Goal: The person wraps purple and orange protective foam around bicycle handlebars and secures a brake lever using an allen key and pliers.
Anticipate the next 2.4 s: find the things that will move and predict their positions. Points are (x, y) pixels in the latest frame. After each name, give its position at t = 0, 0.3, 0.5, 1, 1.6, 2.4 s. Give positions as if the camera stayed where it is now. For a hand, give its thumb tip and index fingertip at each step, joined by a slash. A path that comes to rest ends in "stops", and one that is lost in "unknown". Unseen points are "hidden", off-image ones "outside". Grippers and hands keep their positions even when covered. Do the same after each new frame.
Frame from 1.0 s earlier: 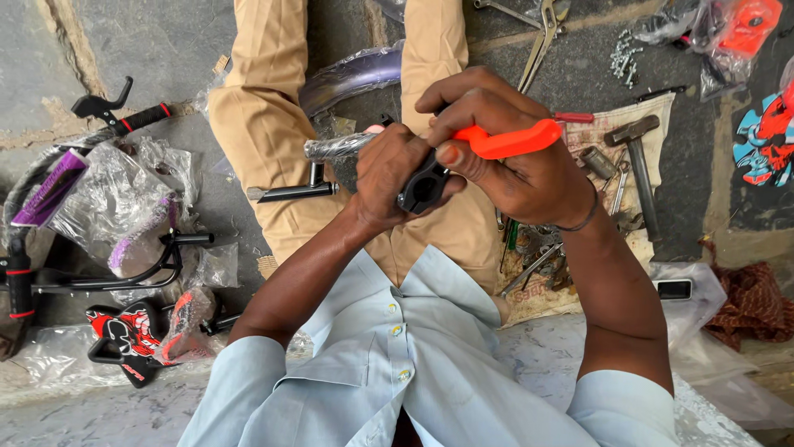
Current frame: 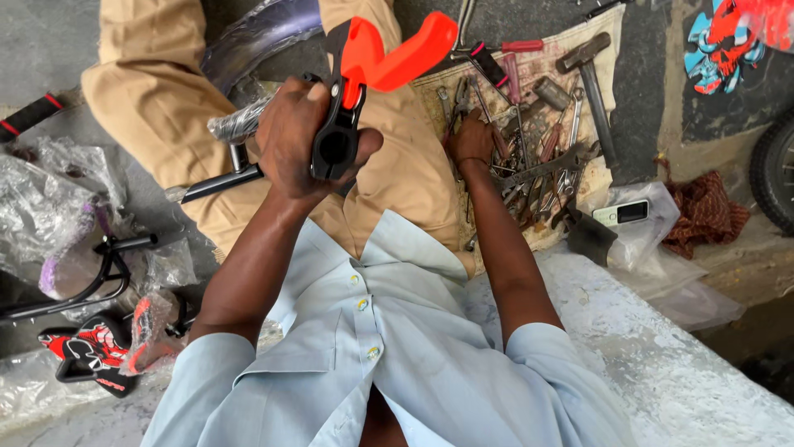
orange brake lever with black clamp: (356, 81) (334, 60) (329, 58) (322, 71) (331, 68) (345, 111)
plastic-wrapped handlebar with black stem: (242, 124) (208, 149) (192, 164) (187, 179) (192, 171) (181, 182)
pink-handled pliers: (462, 106) (491, 114) (508, 132) (415, 231) (490, 294) (424, 213)
left hand: (387, 142)/(325, 90) (369, 118)/(302, 81) (360, 120)/(285, 91) (354, 128)/(279, 106) (365, 132)/(289, 109) (373, 178)/(296, 137)
right hand: (448, 134)/(474, 121) (481, 118)/(472, 107) (490, 185)/(489, 157) (371, 299)/(356, 223) (424, 326)/(446, 294) (399, 280)/(442, 241)

